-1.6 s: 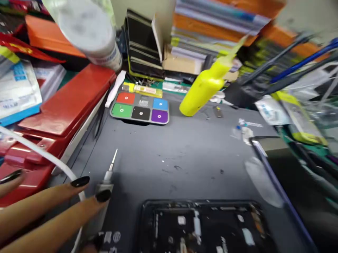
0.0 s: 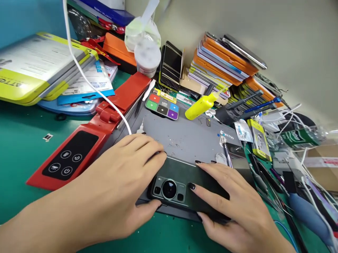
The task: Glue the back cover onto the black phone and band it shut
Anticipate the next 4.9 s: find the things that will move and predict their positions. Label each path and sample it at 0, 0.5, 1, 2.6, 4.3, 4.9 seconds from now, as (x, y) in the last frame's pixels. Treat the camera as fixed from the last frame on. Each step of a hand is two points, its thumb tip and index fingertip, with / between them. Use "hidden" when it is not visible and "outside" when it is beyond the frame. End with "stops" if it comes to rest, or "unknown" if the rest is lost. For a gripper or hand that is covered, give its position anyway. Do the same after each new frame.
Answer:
black phone body: (187, 190) (183, 189) (183, 189) (179, 187) (253, 226) (233, 220)
left hand: (157, 186)/(164, 166) (157, 185)/(168, 159) (155, 184)/(167, 160) (186, 202)/(184, 173) (232, 227)/(223, 227) outside/(268, 252)
right hand: (205, 201)/(194, 189) (202, 201)/(190, 188) (199, 199)/(188, 187) (213, 213)/(207, 192) unknown

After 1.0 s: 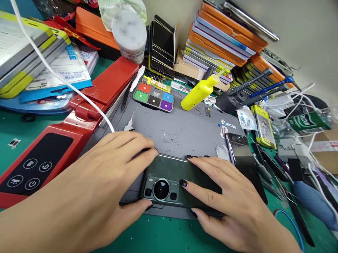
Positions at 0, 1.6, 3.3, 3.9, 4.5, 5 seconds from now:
black phone body: (181, 186) (177, 183) (260, 231) (236, 224) (242, 232) (258, 243)
dark green phone back cover: (182, 183) (190, 188) hidden hidden hidden hidden
left hand: (148, 185)/(159, 157) (184, 201)/(181, 169) (236, 237)/(224, 235) outside unknown
right hand: (198, 197)/(185, 185) (214, 209)/(206, 187) unknown

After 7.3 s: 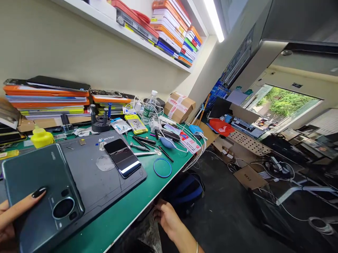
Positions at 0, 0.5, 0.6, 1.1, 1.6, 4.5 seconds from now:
black phone body: hidden hidden hidden (42, 191) (61, 195) (69, 166)
dark green phone back cover: hidden hidden hidden (42, 190) (61, 194) hidden
yellow rubber band: hidden hidden hidden hidden (138, 211) (25, 223)
white desk drawer: (151, 214) (145, 252) stops
right hand: (153, 199)/(154, 205) outside outside (149, 248)/(147, 248) (149, 195)/(133, 202) unknown

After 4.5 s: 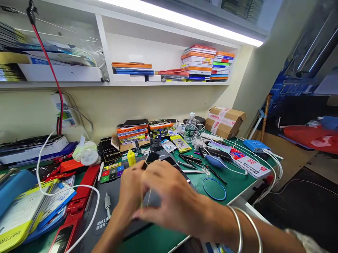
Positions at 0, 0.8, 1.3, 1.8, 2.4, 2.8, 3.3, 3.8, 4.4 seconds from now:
black phone body: (147, 176) (152, 188) (144, 181) (141, 185) (143, 184) (144, 185) (144, 186) (138, 189) (136, 183)
dark green phone back cover: hidden (152, 189) (147, 187) (143, 190) (144, 188) (144, 189) (144, 188) (138, 192) (136, 183)
yellow rubber band: (146, 195) (148, 171) (142, 181) (141, 184) (143, 184) (144, 184) (144, 185) (136, 181) (130, 172)
left hand: (152, 166)/(148, 171) (146, 176)/(150, 169) (142, 187)/(145, 175) (140, 181)/(139, 179) (134, 190)/(139, 180) (130, 191)/(138, 187) unknown
right hand: (128, 223)/(137, 194) (177, 173)/(173, 162) (154, 176)/(153, 175) (149, 188)/(144, 180) (154, 184)/(150, 174) (155, 182)/(149, 177) (153, 181)/(148, 177) outside (206, 250)/(205, 242)

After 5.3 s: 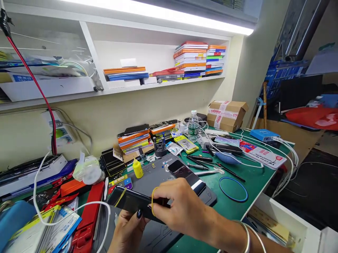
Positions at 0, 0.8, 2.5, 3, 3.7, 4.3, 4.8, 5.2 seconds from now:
black phone body: (138, 204) (152, 203) hidden (194, 224) (150, 199) (151, 204) (151, 205) (163, 194)
dark green phone back cover: hidden hidden hidden hidden (147, 200) (154, 197) (160, 195) (164, 194)
yellow rubber band: (120, 197) hidden hidden (163, 212) (153, 228) (157, 239) (156, 234) (173, 219)
yellow rubber band: (154, 200) (152, 201) (152, 219) (196, 212) (146, 186) (148, 193) (149, 194) (161, 190)
left hand: (139, 210)/(138, 188) (149, 210)/(150, 192) unknown
right hand: (154, 205)/(161, 210) (153, 211)/(157, 202) (137, 241)/(143, 207) (185, 194)/(177, 197) (154, 212)/(152, 195) (152, 217)/(151, 190) (151, 212)/(151, 190) (161, 180)/(158, 182)

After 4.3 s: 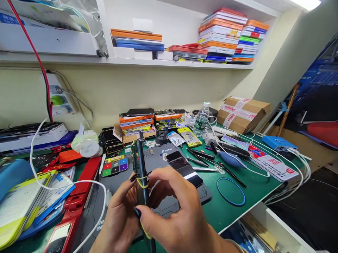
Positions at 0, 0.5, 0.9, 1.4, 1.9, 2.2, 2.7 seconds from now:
black phone body: (144, 193) (144, 193) (159, 185) (156, 194) (153, 217) (151, 215) (145, 180)
dark green phone back cover: (149, 186) (155, 185) (160, 185) (158, 195) (155, 216) (152, 214) (145, 180)
yellow rubber band: (145, 232) (144, 225) (166, 212) (163, 228) (159, 249) (155, 247) (157, 213)
yellow rubber band: (143, 181) (143, 181) (157, 179) (154, 186) (148, 202) (147, 201) (144, 177)
left hand: (139, 180)/(145, 175) (139, 176)/(139, 168) (150, 189)/(146, 168) (145, 192)/(142, 169) (142, 183)/(144, 201) (140, 182)/(141, 200) (133, 170)/(138, 164)
right hand: (143, 208)/(147, 180) (143, 202)/(146, 179) (159, 170)/(155, 170) (157, 176)/(155, 173) (152, 193)/(153, 190) (148, 192)/(152, 188) outside

